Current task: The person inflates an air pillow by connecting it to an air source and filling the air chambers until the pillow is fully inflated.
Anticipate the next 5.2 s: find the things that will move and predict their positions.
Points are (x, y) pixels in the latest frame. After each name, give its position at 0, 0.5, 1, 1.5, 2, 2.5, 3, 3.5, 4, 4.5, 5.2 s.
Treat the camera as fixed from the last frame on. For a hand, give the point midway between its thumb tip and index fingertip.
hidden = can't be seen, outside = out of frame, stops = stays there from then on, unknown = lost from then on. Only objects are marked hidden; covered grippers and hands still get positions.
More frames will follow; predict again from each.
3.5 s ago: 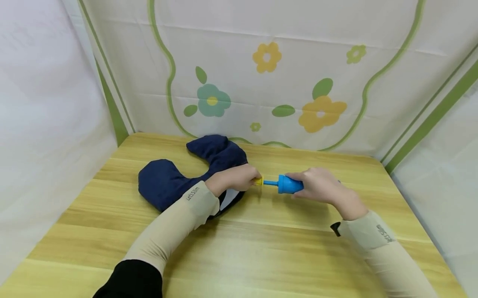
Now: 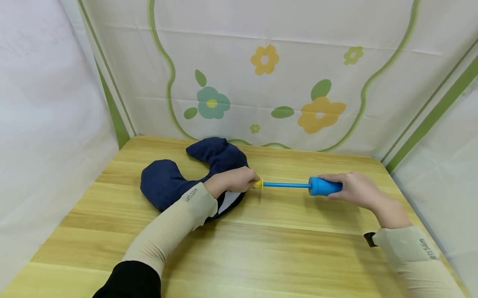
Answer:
blue hand air pump with yellow nozzle: (324, 186) (294, 189) (277, 185) (302, 186) (325, 191) (299, 189) (278, 187) (294, 188) (320, 187) (303, 191) (279, 187)
right hand: (324, 190) (291, 192) (273, 188) (300, 189) (321, 192) (294, 190) (272, 188) (290, 189) (317, 189) (300, 193) (276, 190)

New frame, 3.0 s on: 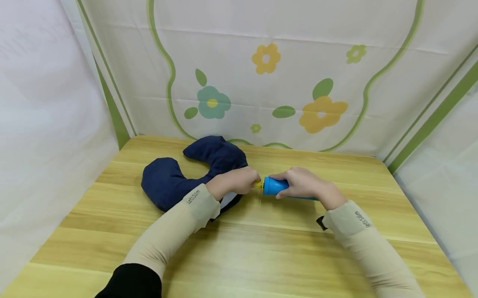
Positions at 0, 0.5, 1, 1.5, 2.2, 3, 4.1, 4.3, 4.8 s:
blue hand air pump with yellow nozzle: (279, 187) (295, 189) (322, 188) (305, 191) (281, 187) (326, 189) (278, 189) (280, 190) (312, 191)
right hand: (273, 189) (292, 190) (319, 190) (301, 193) (277, 190) (324, 191) (275, 193) (277, 194) (311, 194)

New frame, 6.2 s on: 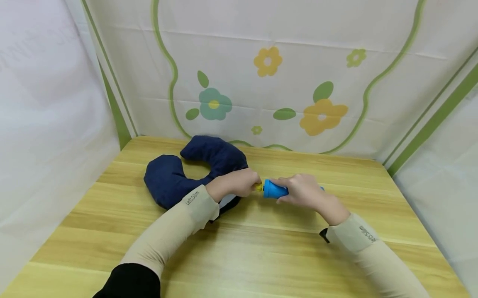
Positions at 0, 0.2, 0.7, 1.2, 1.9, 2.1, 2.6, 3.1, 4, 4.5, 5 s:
blue hand air pump with yellow nozzle: (279, 190) (278, 190) (297, 187) (326, 188) (301, 192) (288, 189) (280, 186) (311, 191) (310, 194) (281, 190) (285, 188)
right hand: (276, 193) (274, 194) (295, 190) (325, 190) (299, 194) (285, 192) (277, 190) (310, 193) (308, 197) (278, 192) (282, 191)

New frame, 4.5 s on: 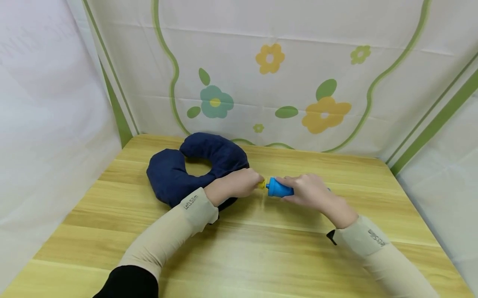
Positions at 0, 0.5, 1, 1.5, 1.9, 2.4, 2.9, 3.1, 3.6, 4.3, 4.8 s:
blue hand air pump with yellow nozzle: (283, 189) (287, 187) (315, 188) (314, 191) (296, 189) (282, 186) (301, 183) (311, 183) (323, 186) (290, 182) (282, 186)
right hand: (280, 191) (284, 191) (313, 191) (312, 194) (292, 192) (278, 190) (300, 186) (312, 186) (324, 189) (287, 185) (279, 189)

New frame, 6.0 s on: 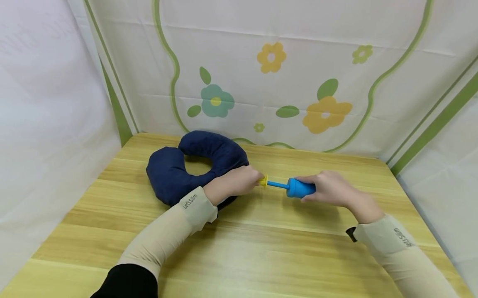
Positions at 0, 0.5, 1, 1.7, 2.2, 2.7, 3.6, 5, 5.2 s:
blue hand air pump with yellow nozzle: (302, 189) (281, 184) (298, 185) (322, 185) (302, 181) (283, 180) (330, 179) (283, 179) (290, 180)
right hand: (300, 192) (277, 188) (296, 187) (319, 188) (299, 184) (280, 184) (330, 182) (281, 181) (288, 182)

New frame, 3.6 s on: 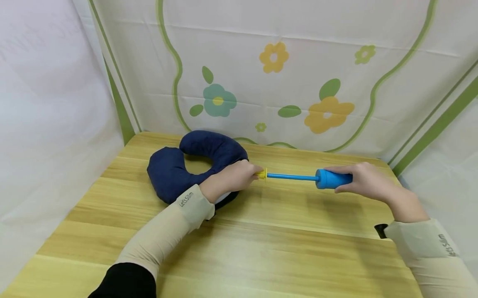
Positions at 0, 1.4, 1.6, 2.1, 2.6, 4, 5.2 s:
blue hand air pump with yellow nozzle: (332, 179) (285, 179) (291, 180) (316, 180) (331, 179) (292, 178) (305, 180)
right hand: (331, 182) (282, 181) (289, 182) (315, 182) (331, 181) (289, 180) (303, 182)

